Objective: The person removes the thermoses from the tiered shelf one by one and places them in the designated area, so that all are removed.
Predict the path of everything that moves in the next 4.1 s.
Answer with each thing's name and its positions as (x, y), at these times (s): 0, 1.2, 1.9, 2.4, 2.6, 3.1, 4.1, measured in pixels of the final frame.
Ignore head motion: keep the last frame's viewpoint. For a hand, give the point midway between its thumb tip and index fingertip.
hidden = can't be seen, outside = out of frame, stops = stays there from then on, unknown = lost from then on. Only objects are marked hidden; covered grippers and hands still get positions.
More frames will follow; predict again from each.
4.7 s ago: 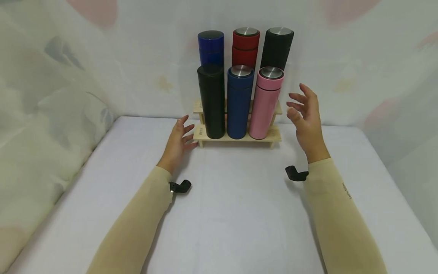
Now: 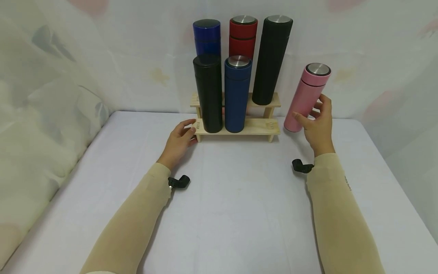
right hand: (301, 101) (302, 108) (313, 96) (324, 86) (332, 81) (338, 75) (300, 79)

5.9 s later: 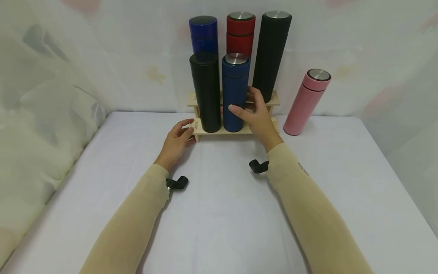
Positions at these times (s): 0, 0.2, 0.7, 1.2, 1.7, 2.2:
navy blue thermos with silver top: (235, 93) (235, 93) (234, 95) (237, 98) (247, 100) (260, 99)
right hand: (233, 95) (231, 95) (231, 96) (234, 100) (242, 102) (253, 101)

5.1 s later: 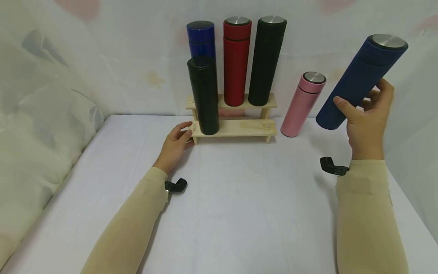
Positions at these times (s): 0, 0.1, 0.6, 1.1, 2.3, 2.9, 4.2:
navy blue thermos with silver top: (359, 82) (357, 85) (345, 95) (336, 103) (334, 107) (330, 111) (330, 111)
right hand: (349, 86) (347, 87) (338, 96) (331, 102) (326, 107) (340, 99) (370, 82)

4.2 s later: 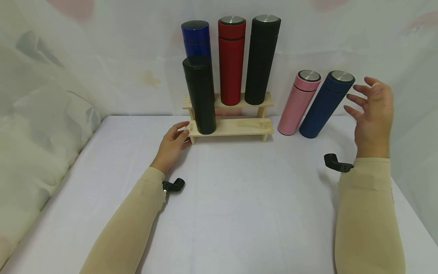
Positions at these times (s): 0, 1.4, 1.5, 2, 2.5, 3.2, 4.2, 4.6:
right hand: (364, 79) (320, 78) (315, 78) (295, 84) (268, 94) (230, 104) (203, 100) (199, 100)

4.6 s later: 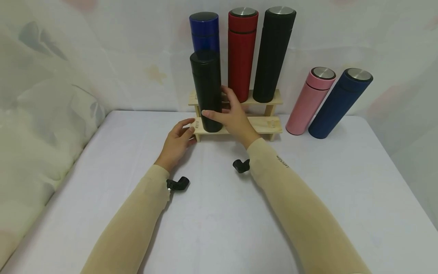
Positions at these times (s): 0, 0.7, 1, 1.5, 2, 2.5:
black thermos with black top: (208, 91) (209, 94) (214, 95) (223, 102) (249, 103) (290, 90)
right hand: (206, 97) (206, 98) (210, 100) (219, 108) (243, 109) (278, 99)

